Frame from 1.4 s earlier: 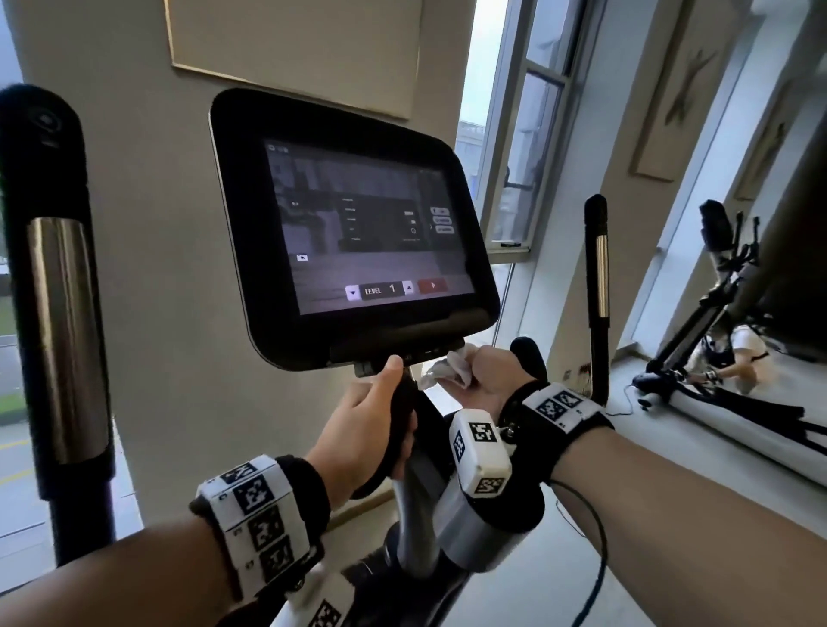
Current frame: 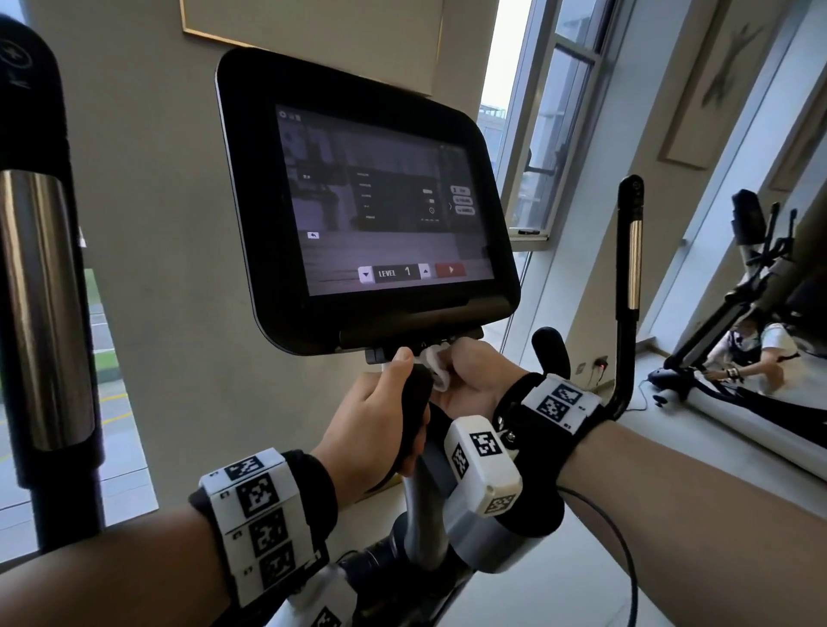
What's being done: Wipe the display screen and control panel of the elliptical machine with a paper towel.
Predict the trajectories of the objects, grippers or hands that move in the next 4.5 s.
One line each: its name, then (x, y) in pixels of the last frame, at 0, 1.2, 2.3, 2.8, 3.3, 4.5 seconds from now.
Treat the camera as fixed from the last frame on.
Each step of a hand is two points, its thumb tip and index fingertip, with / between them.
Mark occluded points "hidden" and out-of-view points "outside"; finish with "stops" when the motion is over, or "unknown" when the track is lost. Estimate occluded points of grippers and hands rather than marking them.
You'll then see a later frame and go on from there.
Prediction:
crumpled white paper towel: (437, 365) (449, 360) (504, 290) (494, 314) (439, 327) (398, 312)
right hand: (438, 370)/(452, 365) (454, 366)/(445, 349) (495, 277)/(509, 268) (504, 308)/(499, 306) (432, 331)/(437, 310) (392, 293)/(385, 305)

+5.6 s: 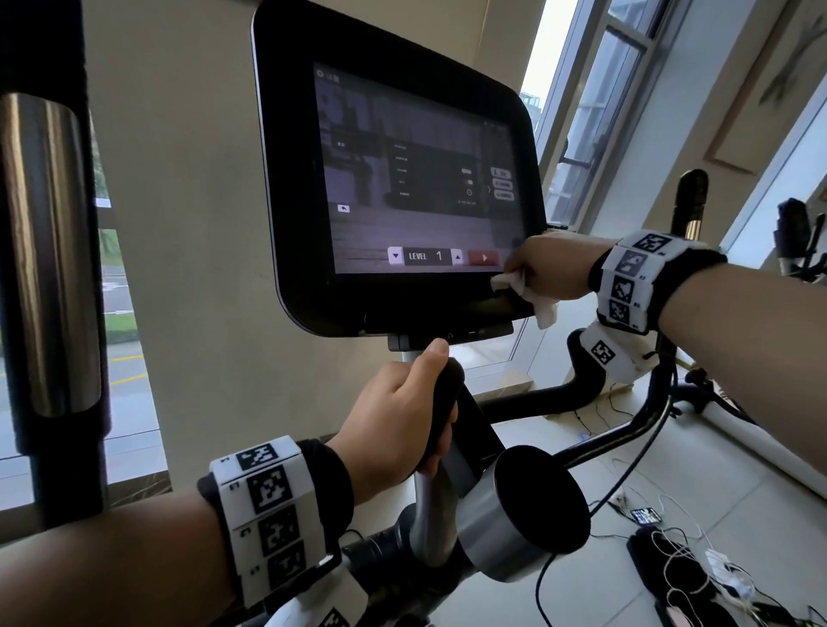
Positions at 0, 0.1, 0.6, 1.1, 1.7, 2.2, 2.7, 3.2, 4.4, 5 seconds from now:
crumpled white paper towel: (526, 295) (507, 293) (504, 295) (448, 303) (355, 317) (318, 271) (306, 182) (288, 106) (358, 28) (374, 42)
left hand: (444, 344)/(449, 425) (444, 344)/(449, 426) (442, 342)/(447, 421) (441, 339)/(449, 416) (279, 326)/(306, 350) (272, 295)/(283, 306) (262, 205)/(281, 226) (267, 191)/(285, 230) (266, 188)/(290, 233) (268, 190)/(292, 234)
right hand: (527, 275)/(526, 291) (508, 274)/(503, 291) (503, 276)/(498, 296) (438, 281)/(423, 283) (334, 309)/(317, 307) (299, 236)/(294, 244) (320, 173)/(300, 161) (306, 95)/(282, 80) (386, 30)/(368, 18) (397, 38)/(379, 33)

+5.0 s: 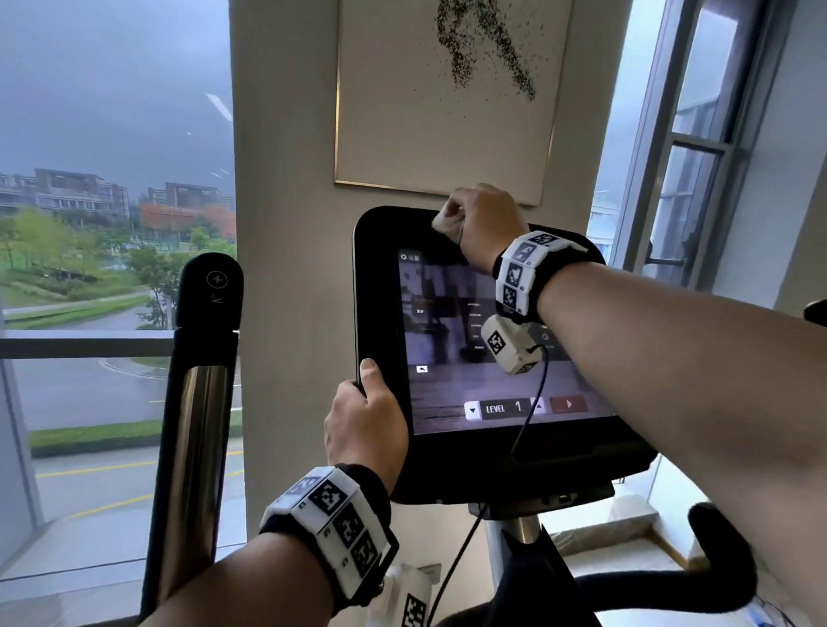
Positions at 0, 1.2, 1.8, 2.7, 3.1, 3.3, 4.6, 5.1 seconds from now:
crumpled white paper towel: (447, 225) (598, 291) (641, 397) (646, 403) (626, 372) (631, 390) (554, 415) (433, 433)
left hand: (357, 358)/(376, 390) (357, 358)/(374, 394) (359, 357)/(369, 390) (358, 357)/(367, 387) (358, 357)/(367, 388) (358, 357)/(368, 388) (345, 363)/(359, 374) (346, 363)/(361, 376)
right hand: (467, 221)/(451, 217) (630, 323)/(603, 313) (635, 381)/(656, 380) (642, 387)/(659, 388) (624, 349)/(635, 345) (625, 373)/(630, 363) (549, 399)/(547, 391) (423, 429)/(422, 410)

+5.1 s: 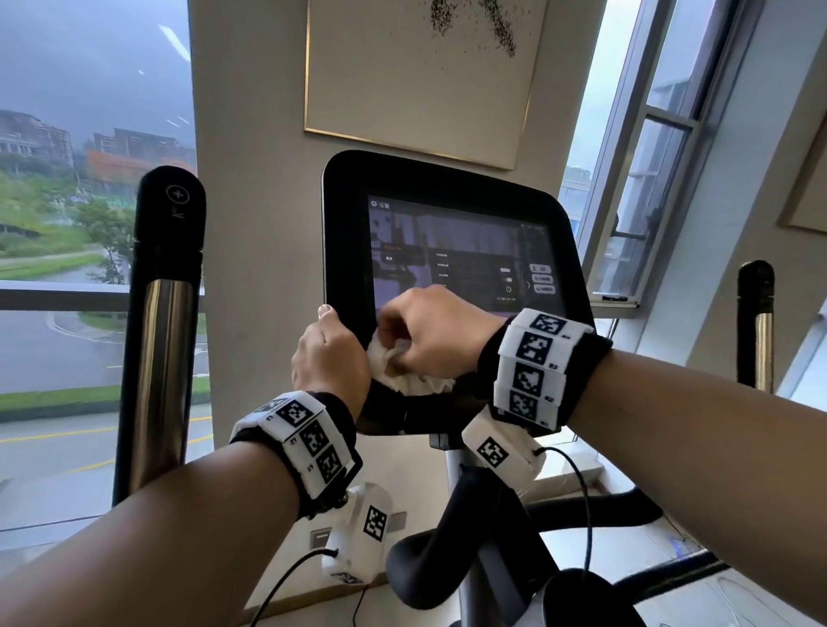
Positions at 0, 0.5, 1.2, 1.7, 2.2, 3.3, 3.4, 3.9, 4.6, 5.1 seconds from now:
crumpled white paper towel: (398, 370) (393, 263) (396, 279) (405, 286) (419, 207) (451, 250) (451, 230) (475, 276) (498, 258) (502, 212)
right hand: (389, 366)/(388, 348) (388, 244)/(373, 236) (403, 276)/(391, 268) (418, 289)/(403, 284) (437, 215)/(422, 202) (457, 247)/(454, 244) (463, 231)/(456, 223) (486, 281)/(480, 274) (504, 261)/(501, 255) (513, 213)/(505, 208)

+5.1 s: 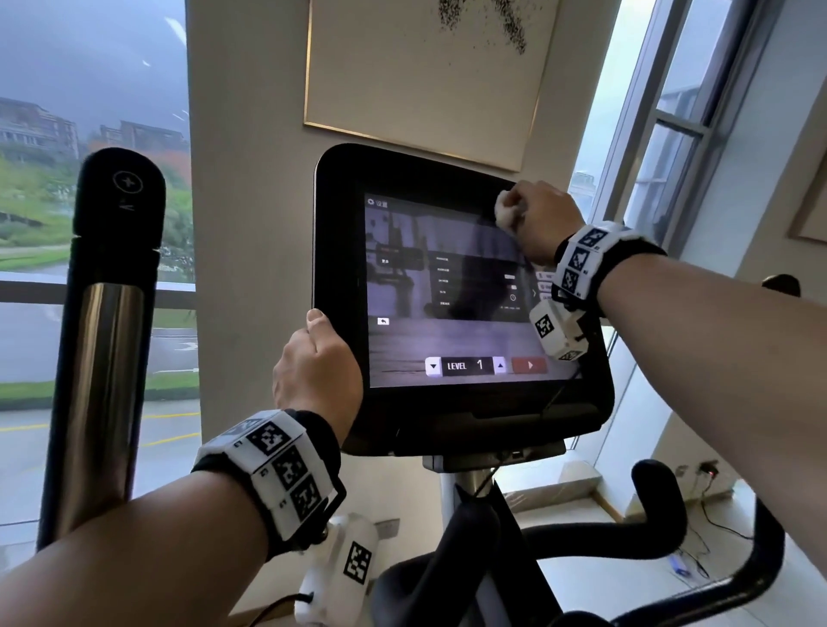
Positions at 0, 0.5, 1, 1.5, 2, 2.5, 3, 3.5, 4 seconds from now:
crumpled white paper towel: (507, 215) (553, 352) (546, 293) (531, 222) (574, 321) (560, 380) (510, 390) (436, 386) (507, 367)
right hand: (518, 216)/(510, 210) (550, 334)/(543, 334) (552, 285)/(543, 280) (543, 225)/(537, 222) (569, 306)/(567, 301) (553, 390)/(565, 379) (508, 395)/(508, 381) (429, 387)/(431, 374) (510, 344)/(513, 336)

